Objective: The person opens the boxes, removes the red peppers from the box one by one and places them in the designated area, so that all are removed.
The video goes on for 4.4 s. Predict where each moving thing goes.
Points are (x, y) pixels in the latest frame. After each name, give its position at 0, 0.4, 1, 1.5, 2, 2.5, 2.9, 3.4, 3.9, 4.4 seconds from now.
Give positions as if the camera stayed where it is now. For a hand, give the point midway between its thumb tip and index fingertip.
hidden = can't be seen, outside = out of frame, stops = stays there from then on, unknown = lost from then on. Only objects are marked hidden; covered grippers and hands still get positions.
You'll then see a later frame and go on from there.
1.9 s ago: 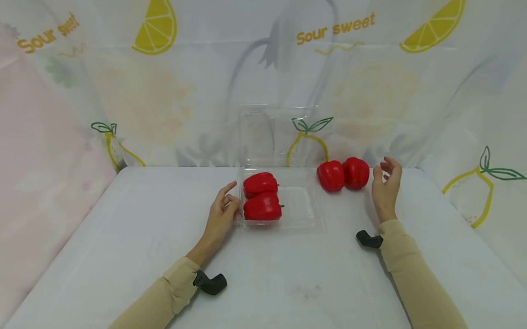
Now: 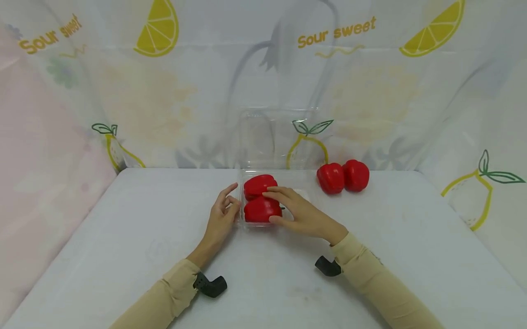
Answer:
red bell pepper: (263, 210) (263, 210) (263, 210) (264, 207) (266, 206) (268, 205) (273, 203) (283, 199) (292, 195) (302, 191)
right hand: (262, 208) (262, 210) (263, 208) (264, 206) (268, 202) (270, 204) (274, 202) (280, 200) (289, 196) (299, 191)

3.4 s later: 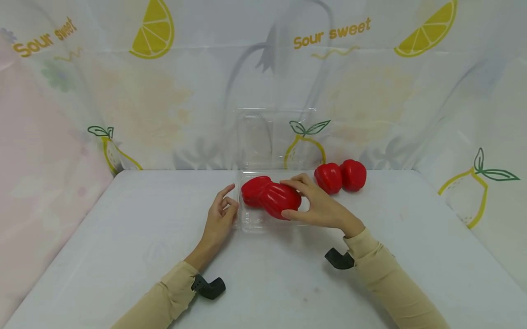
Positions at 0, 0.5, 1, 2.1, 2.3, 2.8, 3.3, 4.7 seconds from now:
red bell pepper: (281, 200) (290, 195) (300, 191) (320, 188) (323, 188) (332, 188) (338, 190) (342, 206)
right hand: (278, 201) (287, 196) (296, 191) (316, 185) (318, 183) (328, 182) (334, 186) (336, 200)

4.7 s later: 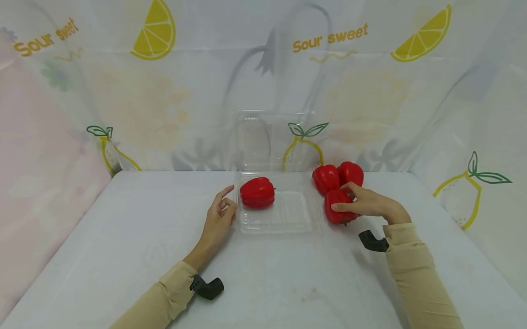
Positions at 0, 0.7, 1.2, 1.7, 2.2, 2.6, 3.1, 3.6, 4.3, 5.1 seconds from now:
right hand: (334, 201) (333, 198) (334, 196) (334, 188) (318, 185) (295, 195) (282, 201) (271, 201) (257, 198) (250, 196)

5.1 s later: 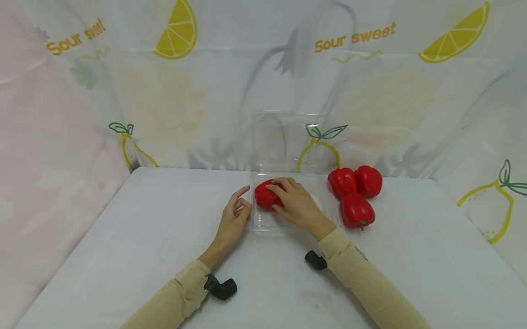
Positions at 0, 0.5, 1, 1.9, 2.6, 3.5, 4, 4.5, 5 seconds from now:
red bell pepper: (271, 194) (271, 194) (273, 195) (282, 195) (293, 189) (312, 185) (321, 183) (330, 185) (343, 183)
right hand: (266, 198) (266, 197) (267, 197) (278, 193) (291, 189) (311, 181) (322, 180) (331, 180) (344, 177)

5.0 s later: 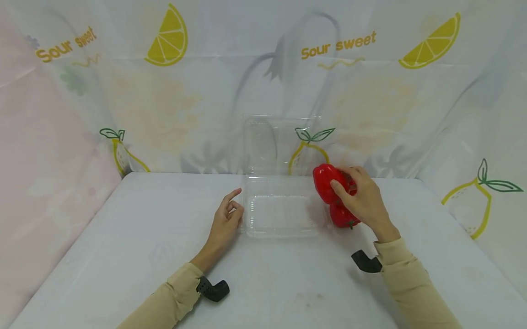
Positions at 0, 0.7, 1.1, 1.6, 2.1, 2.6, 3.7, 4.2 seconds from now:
red bell pepper: (331, 184) (343, 182) (353, 181) (365, 185) (369, 187) (370, 191) (375, 204) (374, 210)
right hand: (332, 178) (347, 174) (357, 174) (368, 178) (374, 180) (377, 183) (378, 194) (376, 200)

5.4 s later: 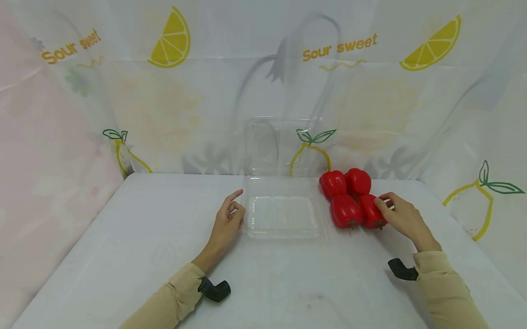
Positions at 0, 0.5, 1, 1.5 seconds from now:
right hand: (374, 201) (376, 199) (378, 193) (383, 187)

